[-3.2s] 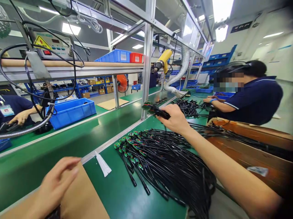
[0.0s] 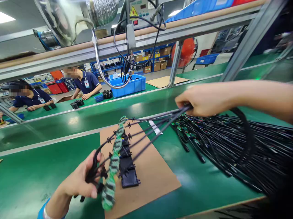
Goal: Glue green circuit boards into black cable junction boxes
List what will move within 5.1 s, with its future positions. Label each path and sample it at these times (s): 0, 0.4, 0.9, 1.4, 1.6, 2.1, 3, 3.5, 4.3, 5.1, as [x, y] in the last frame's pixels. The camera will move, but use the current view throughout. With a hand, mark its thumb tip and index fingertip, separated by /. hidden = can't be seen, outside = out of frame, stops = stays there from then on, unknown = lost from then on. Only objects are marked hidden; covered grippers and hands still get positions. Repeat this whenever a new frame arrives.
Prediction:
round green circuit board with black cables: [122, 121] [132, 138] [124, 135] [120, 133] stops
round green circuit board with black cables: [119, 135] [133, 149] [135, 153] [135, 153] [134, 152] [123, 142] [121, 139] stops
round green circuit board with black cables: [116, 151] [134, 161] [135, 164] [135, 164] [135, 164] [135, 164] [126, 152] [123, 151] stops
round green circuit board with black cables: [113, 171] [134, 175] [134, 175] [134, 174] [134, 174] [134, 174] [134, 174] [134, 174] [127, 166] [130, 163]
round green circuit board with black cables: [108, 196] [132, 180] hidden hidden hidden hidden hidden [134, 185] stops
left hand: [98, 192]/[101, 163] [120, 181]/[117, 170] [103, 138]/[101, 145] [103, 148]/[101, 150] [117, 162]/[118, 162] [108, 146]/[107, 150] [111, 155]/[112, 157] [110, 159]/[112, 158] [112, 168]/[114, 170] [119, 187]/[121, 186]
right hand: [185, 113]/[191, 111] [132, 141]/[133, 142] [131, 136]/[130, 131] [128, 133]/[127, 133] [137, 156]/[138, 151] [132, 140]/[130, 139] [134, 148]/[132, 147] [130, 149]/[130, 149] [140, 160]/[138, 159] [146, 173]/[146, 175]

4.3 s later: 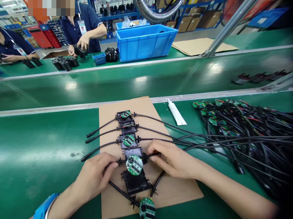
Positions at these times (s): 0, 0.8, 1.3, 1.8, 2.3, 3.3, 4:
round green circuit board with black cables: [134, 165] [137, 159] stops
round green circuit board with black cables: [147, 209] [147, 209] [138, 182] stops
white glue tube: [176, 113] [176, 113] [176, 113] [175, 110] [136, 111] [127, 99] [127, 101]
left hand: [114, 164]/[116, 165] [121, 190]/[124, 187] [110, 189]/[110, 194] [112, 169]/[113, 171] [133, 106]/[134, 107] [129, 136]/[132, 122] [129, 136]/[131, 123]
right hand: [154, 160]/[150, 157] [162, 179]/[160, 181] [156, 169]/[158, 176] [167, 118]/[171, 117] [136, 119]/[138, 107] [116, 81]/[121, 92] [116, 83]/[121, 95]

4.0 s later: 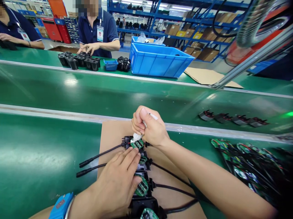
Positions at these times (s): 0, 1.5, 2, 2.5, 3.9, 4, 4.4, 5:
white glue tube: [143, 128] [164, 147] [154, 151] [165, 158] [153, 181] [152, 180] [162, 193] [165, 180]
left hand: [137, 178]/[141, 157] [141, 199]/[145, 181] [141, 204]/[146, 184] [140, 207]/[146, 185] outside/[145, 213] outside/[145, 212] outside/[145, 214] outside/[144, 214]
right hand: [142, 108]/[142, 123] [166, 121]/[163, 140] [151, 132]/[153, 150] [165, 138]/[166, 157] [154, 149]/[155, 169] [155, 150]/[157, 171] [167, 160]/[170, 183] [165, 152]/[166, 174]

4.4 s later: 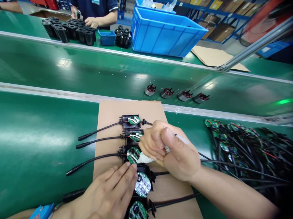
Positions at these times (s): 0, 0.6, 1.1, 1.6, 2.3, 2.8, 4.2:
white glue tube: [158, 151] [156, 142] [166, 182] [173, 192] [173, 181] [196, 207] outside
left hand: [127, 189]/[139, 175] [128, 191]/[138, 175] outside/[143, 215] outside/[144, 212] outside/[143, 211] outside outside/[129, 208]
right hand: [166, 126]/[165, 148] [163, 121]/[162, 141] [184, 175]/[179, 197] [192, 193]/[186, 213] [191, 175]/[183, 196] unknown

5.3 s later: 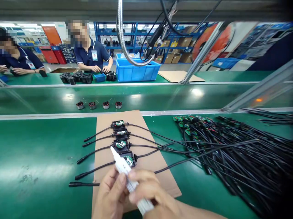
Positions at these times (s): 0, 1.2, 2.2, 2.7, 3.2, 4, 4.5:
round green circuit board with black cables: hidden [125, 176] [121, 177] [122, 177] [125, 177] [124, 176] [124, 183]
white glue tube: [131, 182] [163, 118] stops
left hand: [126, 174]/[131, 170] [104, 184]/[107, 183] [108, 176]/[114, 176] [106, 179]/[114, 175] [115, 189]/[125, 188] [115, 193]/[131, 175] [109, 163]/[116, 158]
right hand: [130, 211]/[133, 205] [150, 184]/[142, 184] [137, 200]/[124, 180] [133, 196]/[124, 181] [141, 185]/[138, 193] [140, 176]/[135, 180] [145, 156]/[138, 156]

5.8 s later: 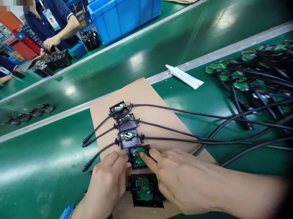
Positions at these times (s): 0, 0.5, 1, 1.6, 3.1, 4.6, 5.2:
round green circuit board with black cables: [128, 136] [128, 136] [128, 136] [128, 136] [133, 140] [129, 139] [130, 139]
left hand: [124, 161]/[129, 161] [124, 163]/[130, 158] [134, 170]/[142, 163] [135, 171]/[147, 167] [111, 148]/[115, 147] [111, 145]/[116, 148] [112, 148]/[122, 137]
right hand: [159, 179]/[144, 158] [155, 180]/[141, 157] [164, 172]/[152, 163] [164, 158]/[166, 164] [157, 147]/[146, 146] [139, 148]/[132, 144] [139, 149]/[132, 144]

